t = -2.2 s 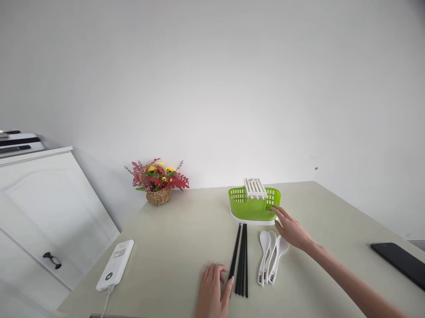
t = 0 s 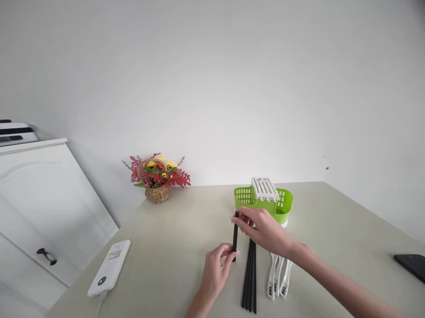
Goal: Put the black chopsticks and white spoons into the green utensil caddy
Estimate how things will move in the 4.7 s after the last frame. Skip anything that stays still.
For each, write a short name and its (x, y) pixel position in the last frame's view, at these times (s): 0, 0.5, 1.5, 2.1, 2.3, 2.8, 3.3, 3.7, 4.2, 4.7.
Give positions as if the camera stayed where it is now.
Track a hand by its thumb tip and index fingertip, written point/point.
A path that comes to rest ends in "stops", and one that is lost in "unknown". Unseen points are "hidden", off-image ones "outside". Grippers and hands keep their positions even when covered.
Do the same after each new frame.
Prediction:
pair of black chopsticks: (235, 236) (252, 186) (250, 183) stops
pair of black chopsticks: (249, 274) (249, 274) (249, 274) (242, 263) (233, 259) (231, 243) (225, 231) (229, 227) (227, 201) (244, 177)
left hand: (237, 252)/(238, 253) (239, 252)/(240, 257) (240, 249)/(240, 256) (242, 255)/(238, 257) (234, 256)/(231, 256) (226, 251)/(230, 250) (230, 238)/(228, 234) (235, 230)/(231, 227) (223, 193)/(221, 194) (250, 174)/(245, 175)
right hand: (234, 218)/(245, 228) (258, 164)/(264, 175) (267, 184)/(267, 180) (318, 258)/(311, 254) (319, 261)/(312, 255) (320, 263)/(312, 256) (288, 247)/(279, 242) (254, 253)/(248, 254) (284, 242)/(274, 237) (316, 250)/(308, 245)

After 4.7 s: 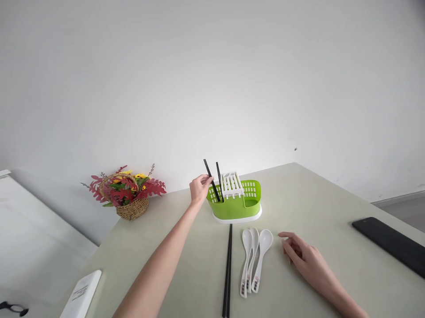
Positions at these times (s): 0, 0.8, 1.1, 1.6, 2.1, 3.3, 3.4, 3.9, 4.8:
pair of black chopsticks: (228, 269) (228, 269) (229, 271) (208, 259) (201, 241) (190, 177) (201, 177) (214, 183) (217, 184)
white soup spoon: (262, 257) (262, 257) (262, 257) (262, 257) (262, 257) (262, 257) (262, 257) (262, 257) (270, 257)
left hand: (215, 177)/(212, 179) (204, 212)/(204, 215) (233, 260)/(227, 256) (211, 261)/(213, 266) (203, 247)/(206, 242) (192, 175)/(190, 176) (201, 172)/(199, 174) (214, 181)/(213, 182) (190, 226)/(196, 230)
right hand: (282, 243)/(278, 238) (283, 243)/(279, 239) (285, 246)/(281, 243) (285, 248)/(282, 245) (285, 249)/(281, 246) (286, 247)/(281, 243) (287, 249)/(284, 247) (285, 250)/(282, 249) (274, 233)/(278, 242)

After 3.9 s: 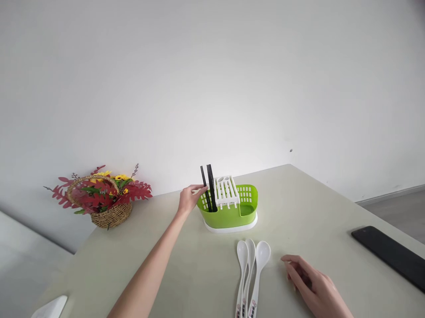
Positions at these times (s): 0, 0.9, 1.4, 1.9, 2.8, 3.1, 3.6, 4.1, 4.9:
white soup spoon: (258, 276) (270, 276) (224, 211) (199, 210) (209, 216) stops
white soup spoon: (250, 274) (250, 274) (250, 274) (250, 274) (250, 274) (250, 274) (260, 302) (211, 197) (199, 210)
left hand: (206, 186)/(205, 187) (178, 240)/(185, 243) (182, 243)/(188, 247) (185, 243)/(191, 249) (188, 244)/(193, 252) (190, 245)/(194, 250) (191, 245)/(194, 252) (192, 247)/(195, 255) (194, 250)/(197, 259)
right hand: (286, 269)/(282, 265) (274, 248)/(277, 258) (245, 193)/(252, 195) (209, 198)/(210, 198) (231, 239)/(222, 236) (257, 254)/(252, 243) (255, 262)/(265, 269) (225, 183)/(228, 182) (203, 208)/(204, 212)

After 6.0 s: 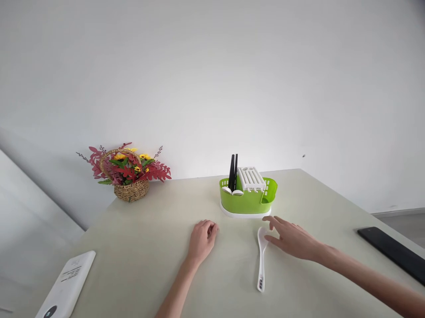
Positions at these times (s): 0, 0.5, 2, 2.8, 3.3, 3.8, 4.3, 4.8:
white soup spoon: (262, 256) (250, 236) (223, 186) (268, 171) stops
green utensil caddy: (248, 195) (248, 195) (248, 195) (248, 196) (273, 185) (286, 181) stops
left hand: (217, 225)/(218, 234) (217, 225)/(218, 235) (217, 228)/(219, 237) (218, 226)/(219, 234) (218, 224)/(219, 234) (218, 224)/(218, 234) (217, 226)/(214, 221) (219, 219)/(213, 206)
right hand: (266, 233)/(262, 225) (256, 207)/(261, 217) (218, 188)/(220, 182) (244, 180)/(245, 171) (277, 168)/(274, 161) (291, 167)/(290, 155) (241, 215)/(241, 203) unknown

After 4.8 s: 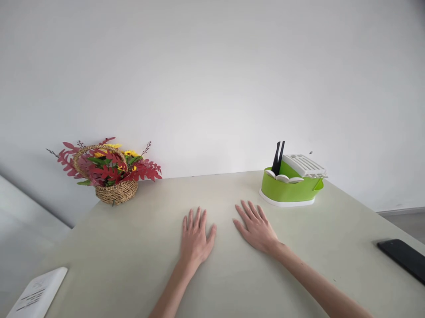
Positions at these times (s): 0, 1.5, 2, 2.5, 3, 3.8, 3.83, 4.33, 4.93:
pair of black chopsticks: hidden hidden hidden hidden hidden (223, 188) (223, 187) (194, 170) (109, 268)
pair of black chopsticks: hidden hidden hidden hidden hidden (221, 188) (221, 187) (193, 170) (107, 269)
pair of black chopsticks: (276, 159) (276, 159) (276, 159) (276, 159) (276, 159) (208, 185) (208, 184) (187, 169) (105, 268)
green utensil caddy: (292, 184) (292, 184) (289, 181) (261, 189) (231, 210) (232, 214) stops
left hand: (213, 228)/(207, 212) (212, 234)/(206, 218) (210, 268)/(207, 241) (211, 268)/(208, 242) (195, 272)/(199, 260) (228, 164)/(220, 169) (228, 165)/(221, 171) (168, 138)/(178, 142) (131, 199)/(134, 201)

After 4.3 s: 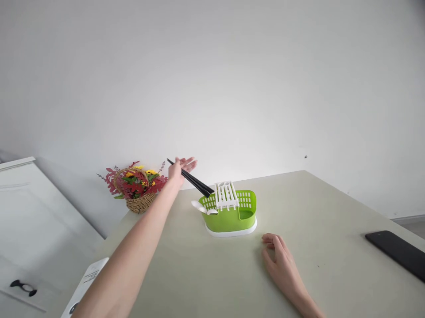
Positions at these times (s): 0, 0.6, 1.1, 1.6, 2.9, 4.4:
pair of black chopsticks: (191, 178) (140, 252) (150, 260) (156, 263) (147, 280) (147, 280)
pair of black chopsticks: (191, 178) (138, 253) (148, 260) (154, 263) (146, 280) (146, 280)
pair of black chopsticks: (191, 179) (139, 251) (148, 260) (154, 263) (143, 280) (143, 280)
left hand: (177, 158)/(184, 161) (154, 205)/(156, 207) (165, 224)/(162, 225) (166, 225)/(165, 225) (183, 200)/(189, 191) (218, 217)/(213, 211)
right hand: (266, 251)/(262, 242) (266, 255)/(264, 247) (267, 255)/(264, 248) (267, 255)/(265, 248) (268, 256)/(263, 251) (266, 254)/(262, 254)

